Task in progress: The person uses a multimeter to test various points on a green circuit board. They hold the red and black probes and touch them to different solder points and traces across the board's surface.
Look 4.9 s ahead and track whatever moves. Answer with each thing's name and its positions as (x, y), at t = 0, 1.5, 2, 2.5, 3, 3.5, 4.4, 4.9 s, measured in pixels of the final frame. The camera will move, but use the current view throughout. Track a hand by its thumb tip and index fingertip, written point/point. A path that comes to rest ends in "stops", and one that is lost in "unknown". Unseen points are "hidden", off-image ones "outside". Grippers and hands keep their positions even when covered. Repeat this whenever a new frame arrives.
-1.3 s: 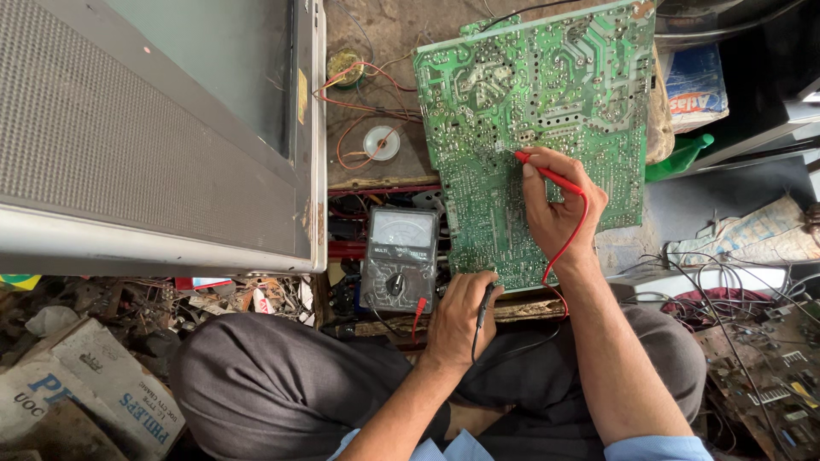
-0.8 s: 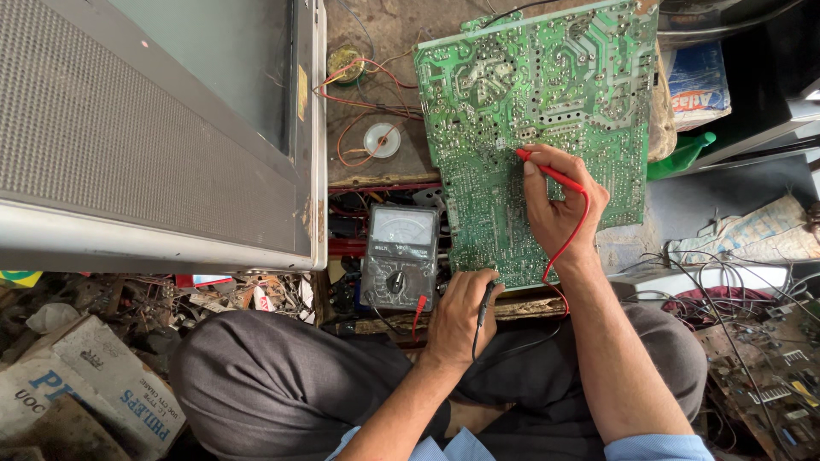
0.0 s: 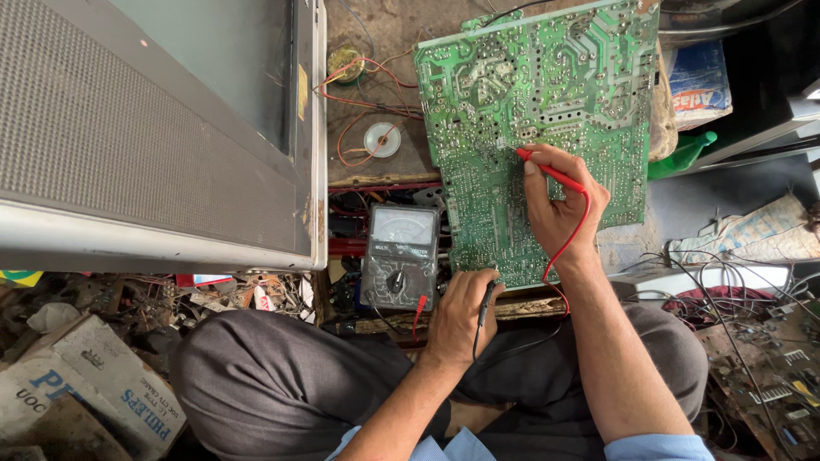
red multimeter probe: hidden (527, 298) (528, 297) (529, 297) (550, 257) (552, 177) stops

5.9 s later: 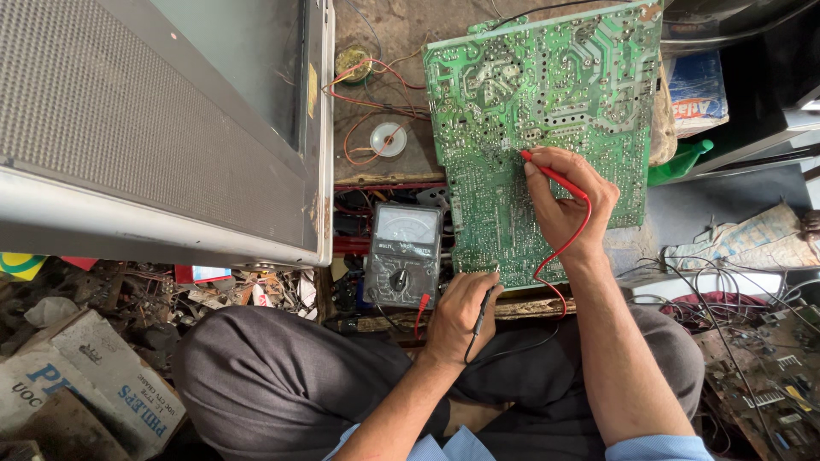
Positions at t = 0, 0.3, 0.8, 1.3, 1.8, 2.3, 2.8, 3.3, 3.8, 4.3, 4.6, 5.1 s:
red multimeter probe: (553, 175) (553, 175) (624, 183) (692, 222) (607, 207) (586, 188) (591, 197) (581, 191) (581, 187) (579, 188) (579, 204) (582, 192)
left hand: (497, 290)/(494, 277) (498, 291)/(495, 277) (504, 288)/(500, 275) (514, 286)/(512, 274) (512, 287)/(507, 275) stops
right hand: (532, 166)/(536, 155) (533, 166)/(537, 156) (600, 164)/(611, 160) (673, 196)/(685, 196) (601, 189)/(608, 181) (585, 172)/(598, 167) (578, 181)/(589, 176) (569, 179)/(581, 172) (568, 176)/(577, 173) (568, 178)/(575, 176) (568, 187)/(577, 184) (568, 178)/(577, 173)

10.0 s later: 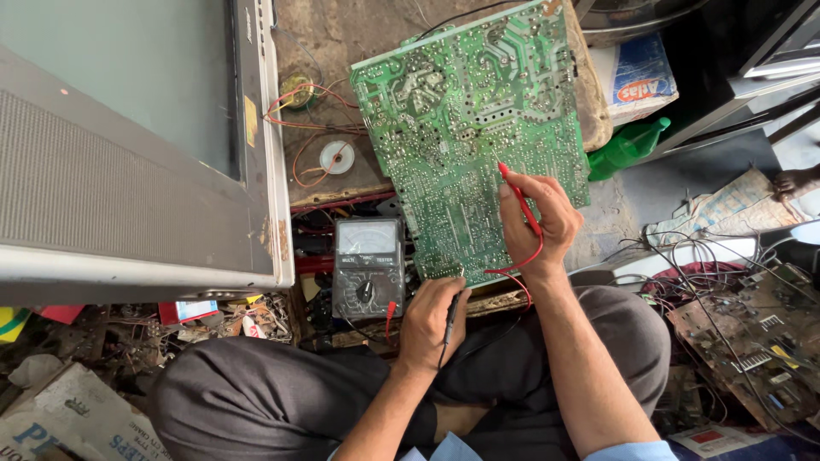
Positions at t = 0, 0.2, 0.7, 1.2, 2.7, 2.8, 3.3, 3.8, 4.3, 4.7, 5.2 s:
red multimeter probe: (519, 197) (544, 209) (532, 180) (517, 187) (517, 184) (515, 185) (506, 188) stops
black multimeter probe: (450, 318) (447, 318) (456, 292) (449, 199) (435, 109) (435, 110) (440, 105) stops
left hand: (466, 293)/(461, 281) (464, 296)/(459, 282) (478, 268)/(468, 251) (464, 173)/(454, 156) (459, 122)/(443, 110) (459, 125)/(443, 116) (464, 124)/(448, 111) stops
right hand: (507, 185)/(512, 176) (531, 195)/(538, 186) (518, 163)/(521, 147) (497, 168)/(509, 171) (497, 167)/(502, 162) (495, 168)/(500, 166) (488, 170)/(493, 168) stops

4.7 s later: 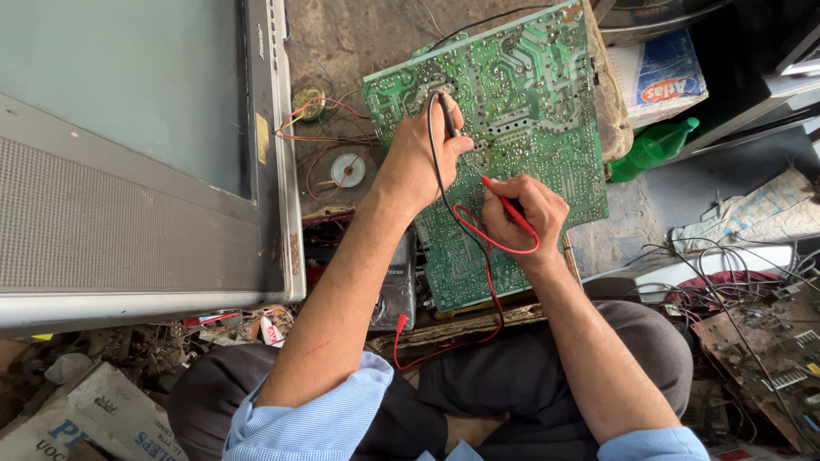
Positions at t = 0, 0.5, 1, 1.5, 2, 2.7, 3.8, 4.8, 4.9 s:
red multimeter probe: (509, 206) (507, 202) (511, 210) (510, 212) (507, 206) (506, 207) (502, 208) (528, 204) (527, 205)
right hand: (492, 185)/(495, 186) (490, 184)/(494, 182) (494, 189)/(498, 191) (495, 194)/(499, 195) (490, 189)/(495, 188) (489, 189)/(493, 187) (486, 192)/(489, 191) (510, 184)/(515, 185) (509, 184)/(514, 186)

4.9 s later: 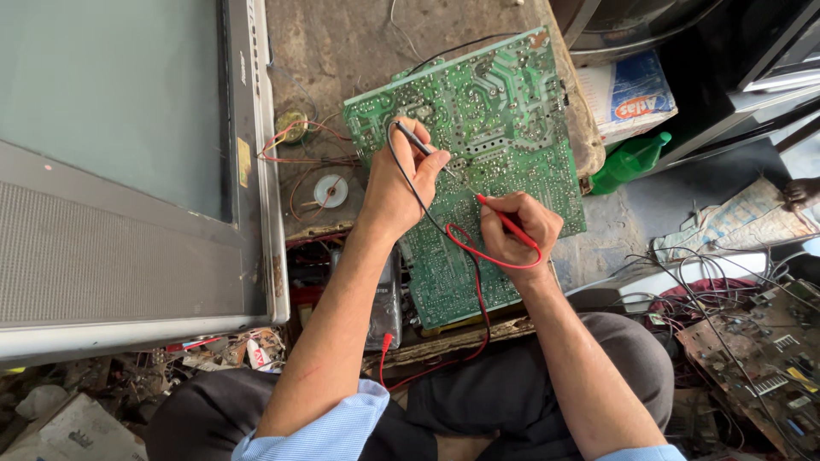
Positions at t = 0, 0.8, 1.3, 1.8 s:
red multimeter probe: (506, 220) (501, 220) (496, 221) (525, 216)
black multimeter probe: (414, 140) (415, 144) (421, 149) (328, 337)
left hand: (443, 151)/(423, 142) (445, 157)/(423, 148) (450, 168)/(426, 156) (377, 259)/(365, 249)
right hand: (489, 200)/(493, 202) (481, 203)/(485, 200) (479, 206)/(480, 202) (506, 198)/(509, 194)

